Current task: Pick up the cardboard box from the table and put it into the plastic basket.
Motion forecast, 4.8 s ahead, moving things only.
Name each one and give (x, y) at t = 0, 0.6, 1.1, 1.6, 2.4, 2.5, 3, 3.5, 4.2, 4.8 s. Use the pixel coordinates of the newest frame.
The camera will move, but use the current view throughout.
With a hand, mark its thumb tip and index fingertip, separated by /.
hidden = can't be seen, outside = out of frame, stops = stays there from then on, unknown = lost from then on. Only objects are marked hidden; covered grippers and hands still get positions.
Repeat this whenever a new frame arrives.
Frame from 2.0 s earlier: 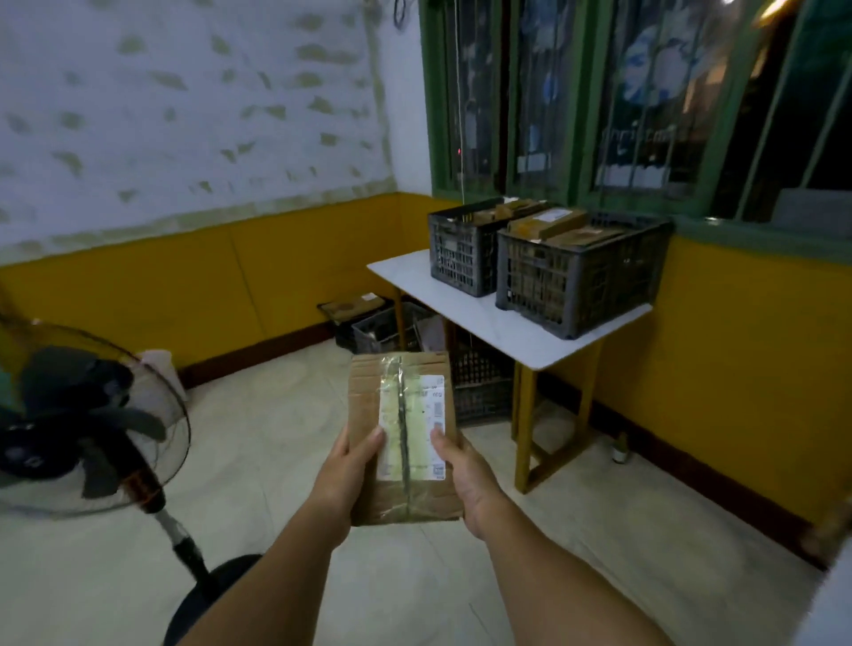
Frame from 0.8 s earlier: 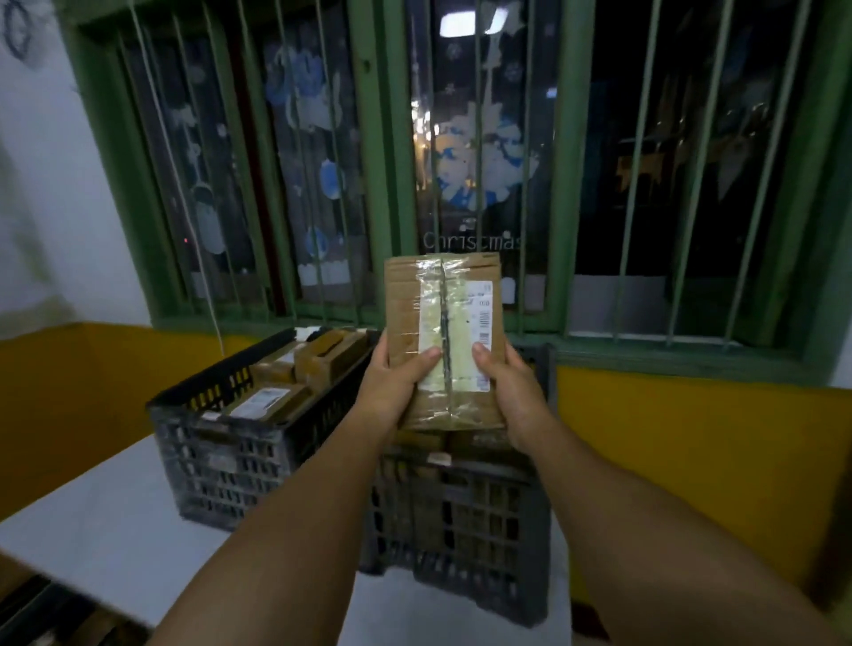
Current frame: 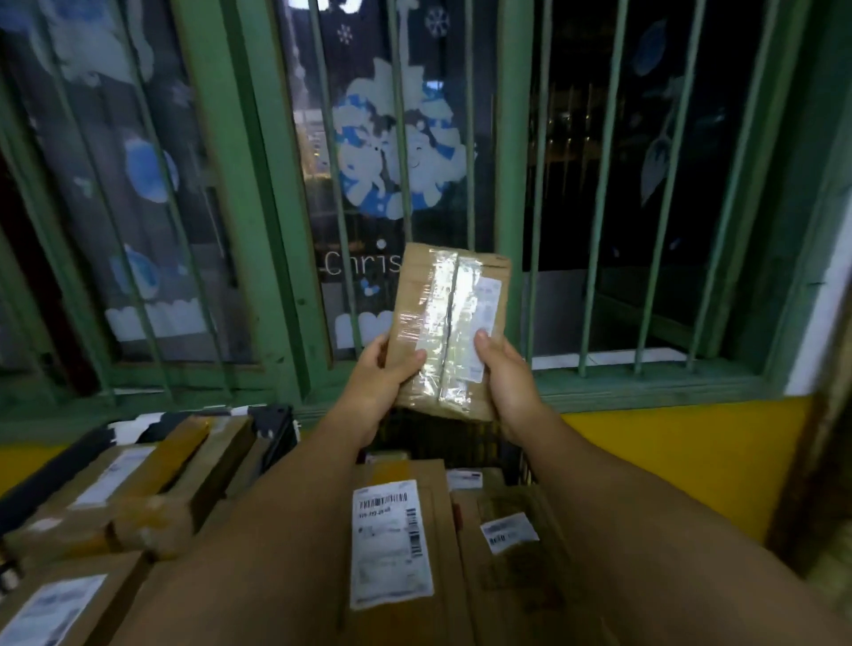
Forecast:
taped cardboard box with yellowish label: (450, 330) (437, 347) (411, 388) (424, 427) (467, 423) (466, 426) (472, 423) (482, 430) stops
left hand: (424, 352)/(404, 332) (407, 370)/(390, 339) (364, 370)/(353, 366) (395, 413)/(376, 399) (443, 410)/(429, 399) (442, 413)/(429, 400) (459, 414)/(439, 401) outside unknown
right hand: (470, 332)/(469, 332) (516, 317)/(468, 336) (478, 374)/(459, 385) (467, 393)/(472, 423) (530, 400)/(529, 409) (528, 402)/(527, 410) (509, 420)/(518, 429) outside unknown

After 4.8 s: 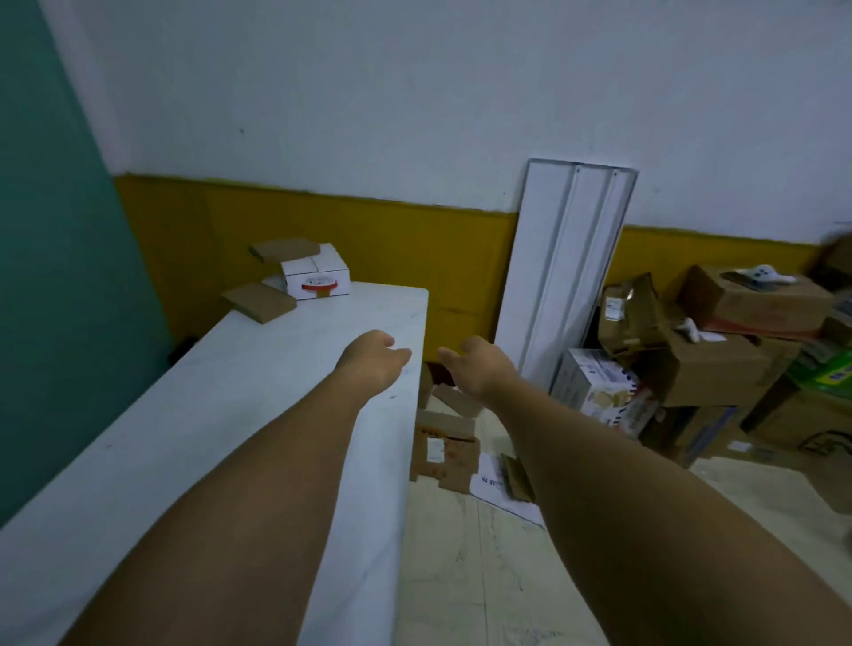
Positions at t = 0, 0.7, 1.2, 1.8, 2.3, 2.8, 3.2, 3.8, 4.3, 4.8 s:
flat cardboard box with white label: (285, 249) (285, 249) (285, 249) (278, 256) (273, 263) (264, 239) (263, 260) (260, 242) (279, 241) (264, 214)
left hand: (408, 345)/(390, 336) (404, 251)/(387, 253) (347, 221)/(335, 226) (259, 233)/(250, 243) (279, 257)/(260, 264) (255, 232)/(255, 232) (279, 256)/(255, 269) (299, 237)/(278, 240) (296, 222)/(267, 224) (313, 237)/(289, 243)
right hand: (440, 348)/(454, 362) (420, 252)/(428, 254) (365, 218)/(368, 226) (296, 230)/(300, 231) (290, 233)/(292, 238) (284, 209)/(285, 208) (293, 236)/(281, 236) (294, 228)/(284, 236) (293, 211)/(277, 219) (286, 203)/(281, 206)

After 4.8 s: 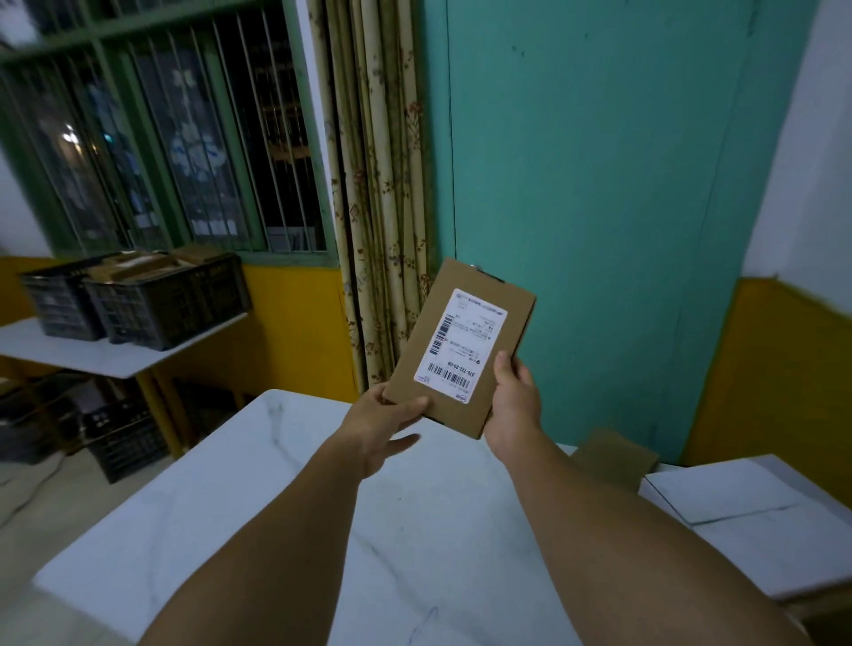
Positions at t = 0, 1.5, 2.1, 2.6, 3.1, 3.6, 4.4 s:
flat cardboard box with white label: (462, 346) (98, 444) outside outside outside (15, 261) (81, 281)
left hand: (430, 404)/(412, 386) (3, 437)/(14, 426) outside outside outside outside (73, 275)/(77, 281)
right hand: (496, 352)/(490, 351) (126, 399)/(140, 396) outside outside outside (19, 255)/(28, 258) (80, 274)/(89, 279)

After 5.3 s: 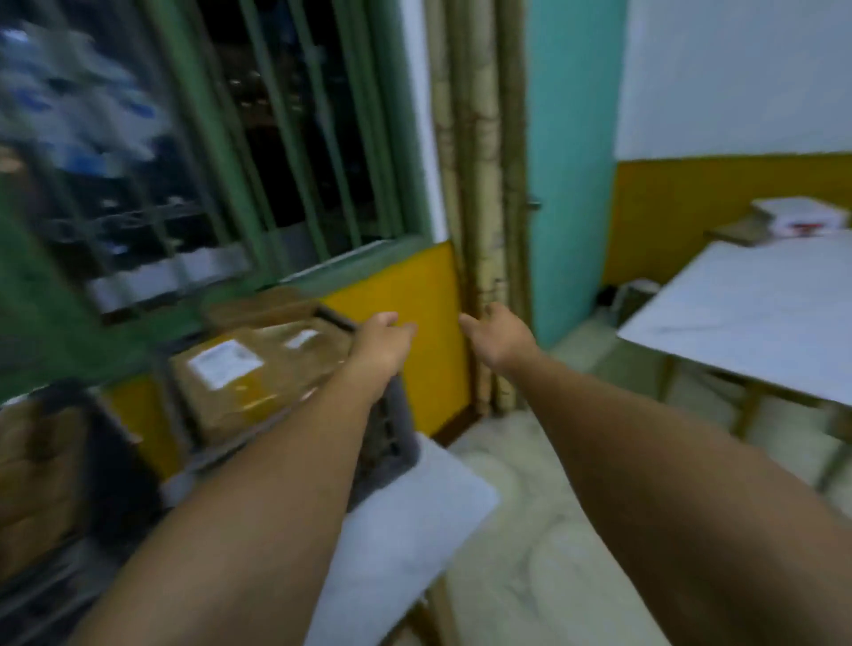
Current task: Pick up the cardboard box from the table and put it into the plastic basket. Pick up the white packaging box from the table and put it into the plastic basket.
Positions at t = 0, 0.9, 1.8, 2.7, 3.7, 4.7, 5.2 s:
white packaging box with red handle: (799, 217) (799, 217) (799, 217) (799, 217) outside outside outside
left hand: (419, 319)/(411, 320) outside outside outside/(851, 198) outside outside outside
right hand: (463, 316)/(492, 315) outside outside outside outside outside outside

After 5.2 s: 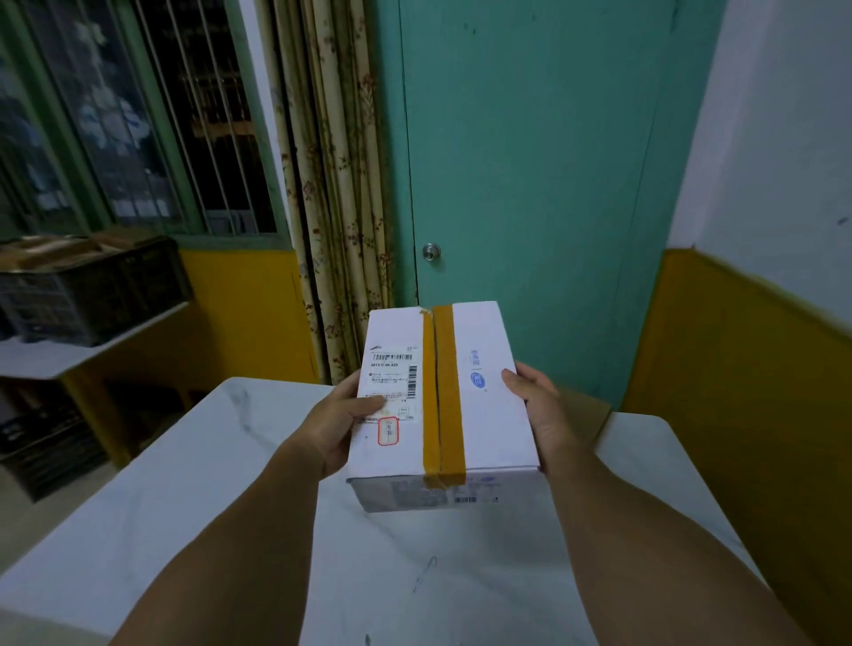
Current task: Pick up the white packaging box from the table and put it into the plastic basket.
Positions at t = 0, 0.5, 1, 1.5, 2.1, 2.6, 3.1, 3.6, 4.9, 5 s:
white packaging box with red handle: (442, 402) (442, 390) (415, 403) (258, 393) outside outside outside outside (14, 199) (17, 205)
left hand: (386, 403)/(386, 372) (390, 388)/(383, 357) (356, 381)/(359, 376) (235, 444)/(210, 434) outside outside outside outside outside/(12, 200) outside/(18, 206)
right hand: (496, 379)/(501, 368) (495, 372)/(493, 361) (471, 371)/(462, 378) (342, 408)/(324, 420) outside/(1, 414) outside outside outside (47, 195)/(63, 202) (51, 195)/(57, 202)

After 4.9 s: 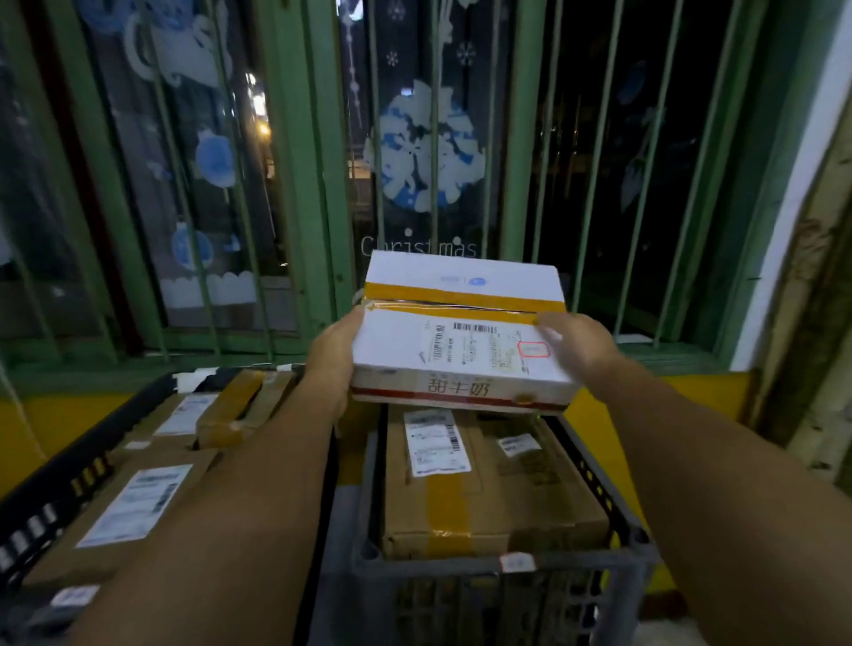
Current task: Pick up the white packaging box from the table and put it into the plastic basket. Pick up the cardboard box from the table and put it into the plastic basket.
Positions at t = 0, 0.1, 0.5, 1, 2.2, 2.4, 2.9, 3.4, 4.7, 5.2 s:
white packaging box with red handle: (461, 330) (466, 345) (478, 382) (486, 388) (588, 450) hidden hidden hidden hidden hidden
left hand: (368, 307)/(378, 324) (371, 317)/(387, 337) (400, 374)/(400, 374) (400, 373)/(405, 386) outside unknown
right hand: (535, 314)/(541, 327) (545, 316)/(539, 329) (551, 374)/(554, 357) (560, 373)/(551, 385) outside unknown

